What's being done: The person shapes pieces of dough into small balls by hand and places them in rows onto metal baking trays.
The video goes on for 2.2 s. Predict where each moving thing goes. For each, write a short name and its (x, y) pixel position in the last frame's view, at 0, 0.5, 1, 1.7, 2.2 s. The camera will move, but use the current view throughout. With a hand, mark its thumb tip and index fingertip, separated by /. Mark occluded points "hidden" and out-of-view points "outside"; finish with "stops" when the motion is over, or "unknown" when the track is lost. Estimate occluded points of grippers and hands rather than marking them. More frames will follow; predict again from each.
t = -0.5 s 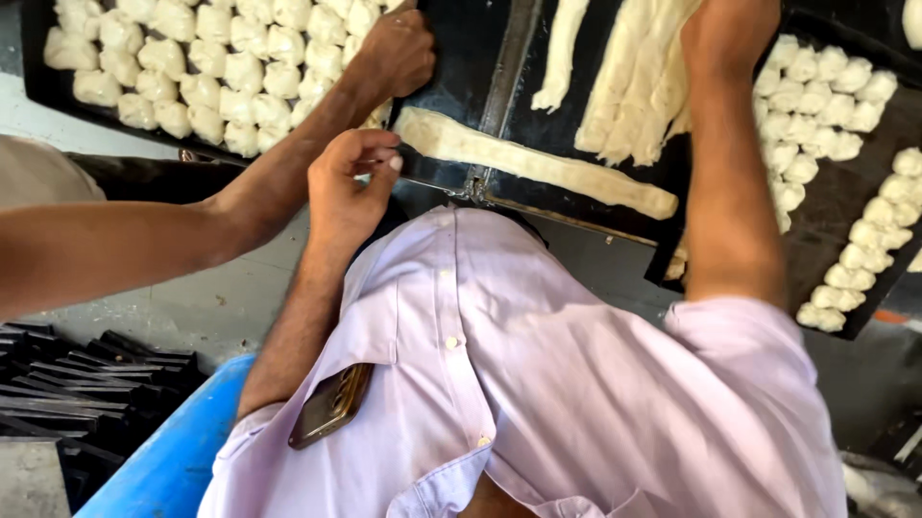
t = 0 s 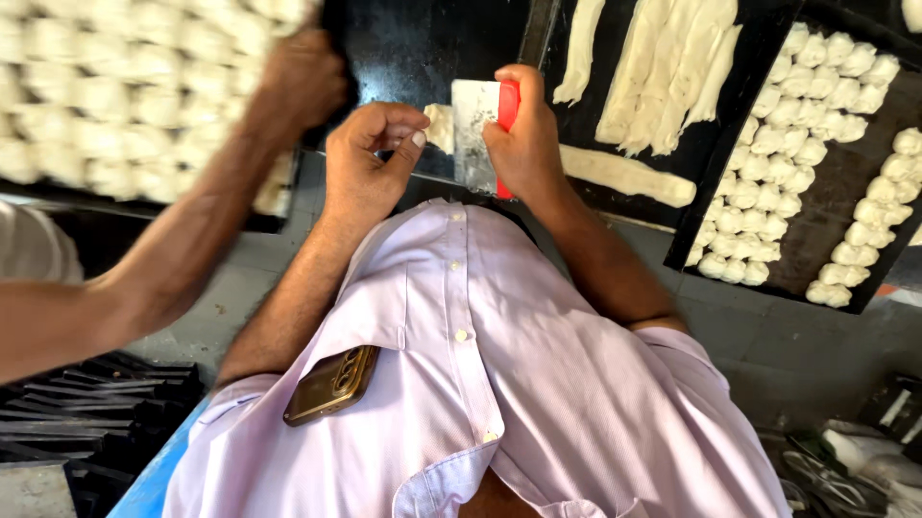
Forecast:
dough scraper with red handle: (484, 137) (520, 150) (559, 173) (627, 202) (653, 189)
left hand: (418, 134)/(416, 119) (425, 138)/(425, 129) (437, 142)/(439, 131) (441, 140)/(443, 130) (374, 125)/(362, 105)
right hand: (497, 122)/(505, 78) (538, 129)/(548, 99) (576, 155)/(585, 130) (639, 186)/(649, 167) (682, 157)/(700, 138)

